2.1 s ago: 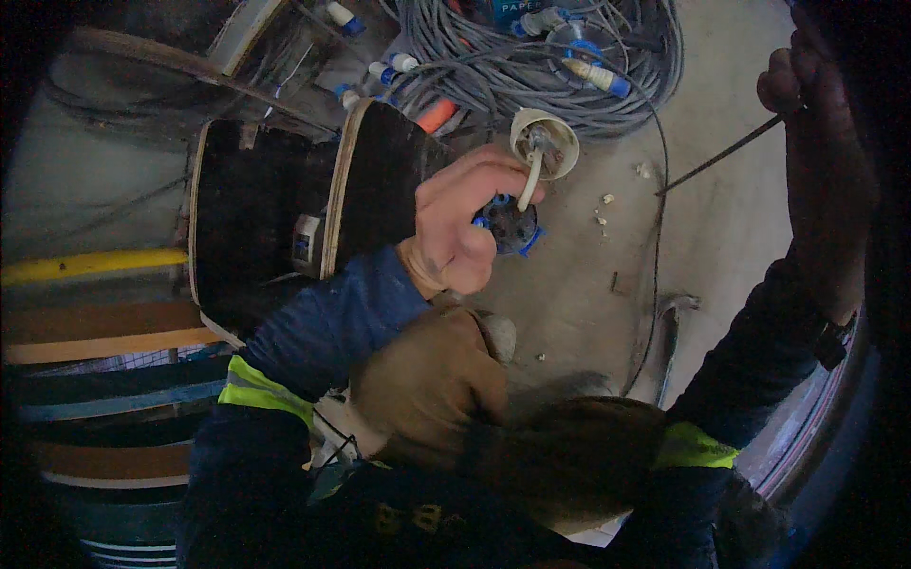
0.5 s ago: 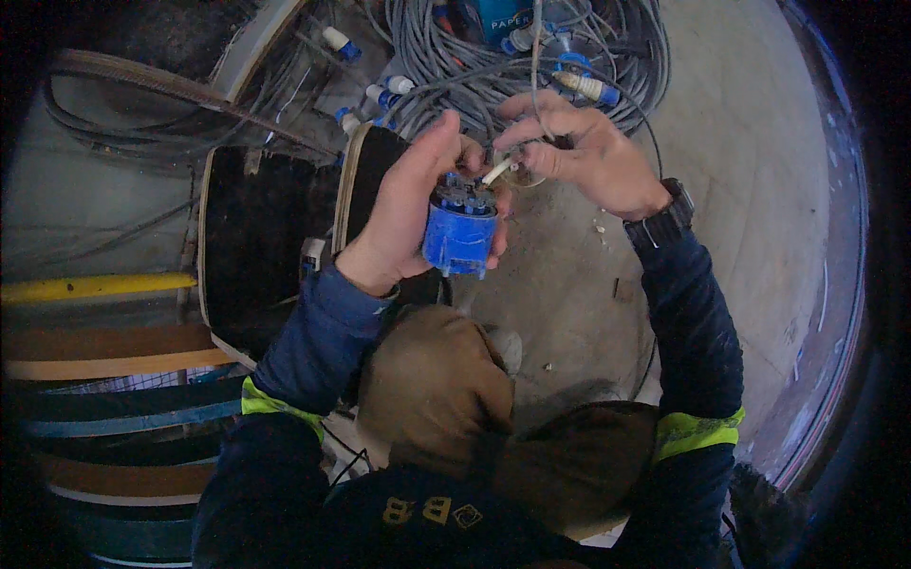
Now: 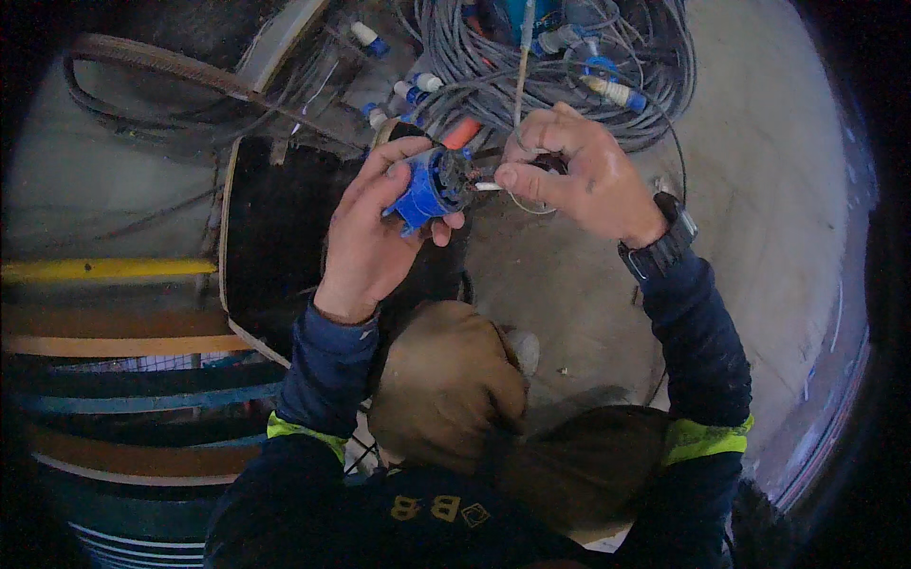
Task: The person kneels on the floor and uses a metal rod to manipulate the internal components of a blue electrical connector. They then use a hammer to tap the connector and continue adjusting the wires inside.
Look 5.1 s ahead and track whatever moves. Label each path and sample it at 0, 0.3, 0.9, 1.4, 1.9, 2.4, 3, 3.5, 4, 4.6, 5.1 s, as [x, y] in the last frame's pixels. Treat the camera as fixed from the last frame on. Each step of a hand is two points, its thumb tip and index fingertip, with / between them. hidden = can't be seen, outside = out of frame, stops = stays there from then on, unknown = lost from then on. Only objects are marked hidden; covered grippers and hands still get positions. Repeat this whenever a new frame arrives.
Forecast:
blue electrical connector: [428, 189] [419, 189] [412, 191] [417, 193] [511, 229] [597, 286] [573, 289] [586, 288] stops
thin bent metal rod: [522, 71] [486, 84] [457, 99] [458, 106] [603, 103] [718, 376] [699, 395] stops
claw hammer: [694, 349] [694, 349] [694, 349] [694, 349] [694, 349] [694, 349] [688, 328] [705, 317] [655, 300] [657, 310] [653, 300]
dark cable with cream connector housing: [534, 185] [521, 194] [520, 203] [522, 204] [587, 187] [597, 232] [575, 221] stops
left hand: [391, 155]/[432, 142] [390, 153]/[433, 156] [380, 154]/[414, 152] [389, 157]/[418, 155] [509, 234]/[524, 177] [590, 304]/[605, 270] [589, 264]/[596, 259] [611, 259]/[610, 251] stops
right hand: [504, 183]/[522, 167] [491, 190]/[514, 175] [489, 193]/[517, 178] [492, 197]/[519, 183] [583, 176]/[586, 165] [711, 376]/[713, 373] [668, 370]/[685, 363] [659, 365]/[667, 367] [626, 352]/[640, 352] [630, 367]/[643, 366] [625, 358]/[640, 355]

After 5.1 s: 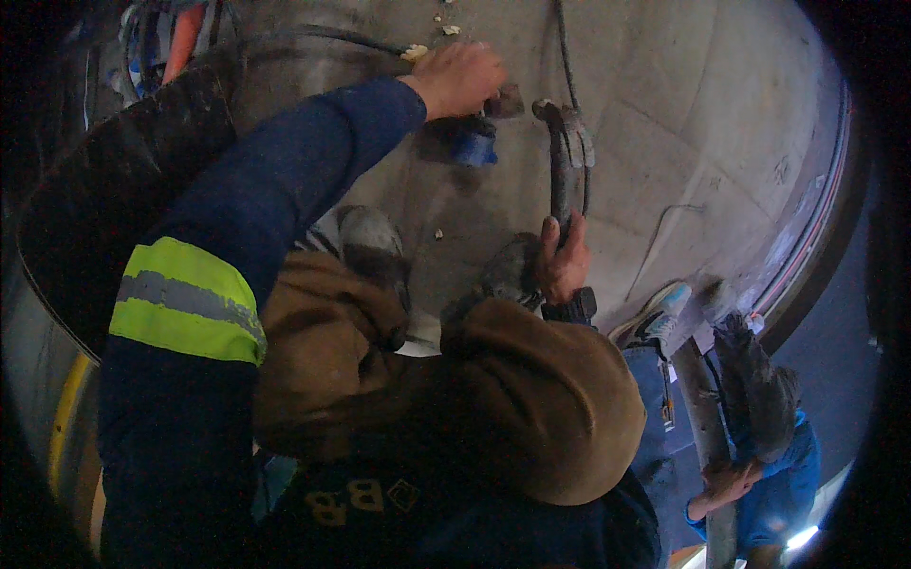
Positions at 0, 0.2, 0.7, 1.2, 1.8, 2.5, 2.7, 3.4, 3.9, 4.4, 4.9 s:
blue electrical connector: [475, 144] [475, 140] [477, 142] [476, 139] [472, 141] [478, 138] [473, 138] [470, 139] [474, 137] [466, 146] [413, 270]
claw hammer: [564, 171] [552, 158] [542, 152] [540, 151] [548, 153] [545, 150] [542, 154] [532, 153] [539, 150] [609, 191] [620, 355]
dark cable with cream connector housing: [417, 55] [415, 54] [418, 53] [415, 48] [410, 47] [417, 44] [414, 44] [409, 47] [413, 43] [405, 51] [256, 116]
left hand: [486, 89]/[488, 80] [477, 81]/[487, 75] [480, 77]/[483, 73] [480, 76]/[484, 72] [477, 85]/[483, 73] [471, 91]/[475, 75] [472, 92]/[479, 70] [475, 83]/[471, 71] [462, 75]/[460, 63] [478, 94]/[483, 81] [420, 203]/[428, 179]
right hand: [544, 222]/[567, 208] [538, 211]/[563, 197] [541, 204]/[561, 187] [539, 203]/[555, 190] [539, 203]/[560, 190] [534, 207]/[559, 188] [536, 207]/[562, 191] [533, 202]/[558, 183] [530, 206]/[555, 187] [589, 221]/[606, 213] [541, 219]/[569, 167]

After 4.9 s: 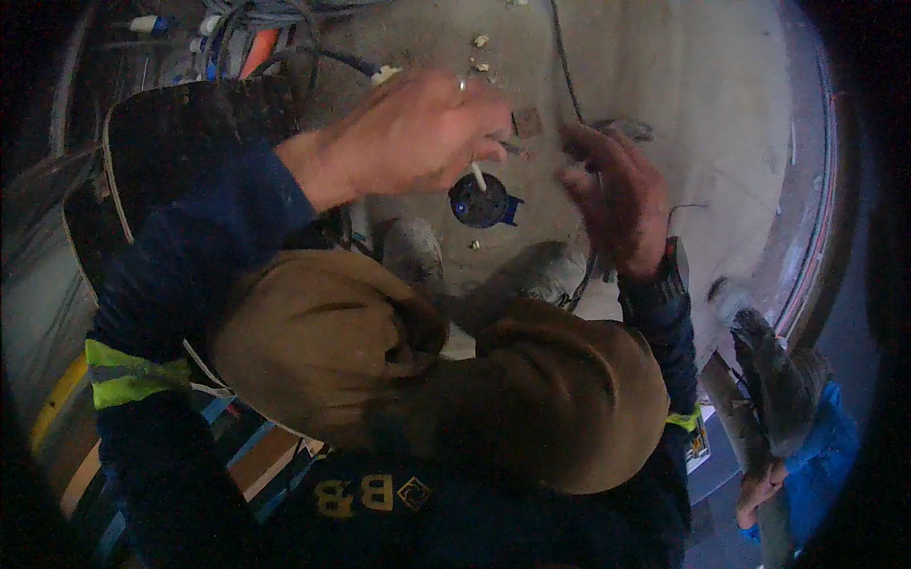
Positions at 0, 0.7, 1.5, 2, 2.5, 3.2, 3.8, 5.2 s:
blue electrical connector: [481, 201] [478, 210] [475, 226] [473, 218] [484, 210] [481, 131] [481, 154] [487, 156]
claw hammer: [615, 137] [615, 137] [615, 137] [615, 137] [615, 137] [613, 174] [627, 177] [551, 174]
dark cable with cream connector housing: [389, 78] [374, 85] [375, 94] [370, 83] [373, 78] [420, 82] [440, 101] [444, 102]
left hand: [487, 149]/[493, 131] [481, 151]/[487, 132] [477, 151]/[484, 138] [475, 141]/[485, 124] [488, 125]/[493, 108] [485, 118]/[479, 106] [503, 127]/[494, 115] [493, 120]/[497, 116]
right hand: [568, 176]/[580, 134] [533, 171]/[530, 149] [531, 173]/[525, 139] [515, 148]/[534, 119] [519, 123]/[549, 110] [610, 198]/[630, 189] [611, 197]/[621, 201] [543, 197]/[562, 174]

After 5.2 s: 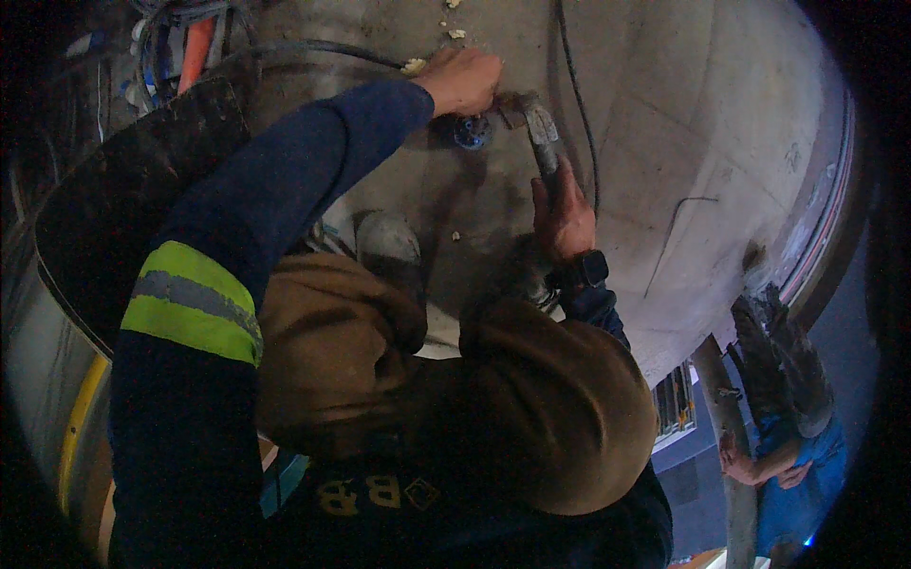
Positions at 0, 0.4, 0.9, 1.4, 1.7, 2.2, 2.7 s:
blue electrical connector: [470, 131] [471, 130] [473, 137] [449, 214] [361, 271] [578, 257] [543, 243]
claw hammer: [547, 156] [557, 151] [576, 157] [580, 164] [574, 190] [532, 335] [532, 335]
dark cable with cream connector housing: [416, 68] [418, 64] [414, 65] [241, 54] [49, 154] [124, 149] [145, 134]
left hand: [477, 89]/[482, 82] [480, 91]/[487, 87] [492, 107]/[491, 100] [468, 123]/[489, 88] [266, 33]/outside [386, 236]/[444, 186] [395, 233]/[409, 213]
right hand: [536, 186]/[559, 158] [545, 187]/[570, 155] [561, 196]/[587, 168] [570, 196]/[594, 151] [392, 369]/[418, 37] [534, 387]/[610, 116] [537, 414]/[588, 91]

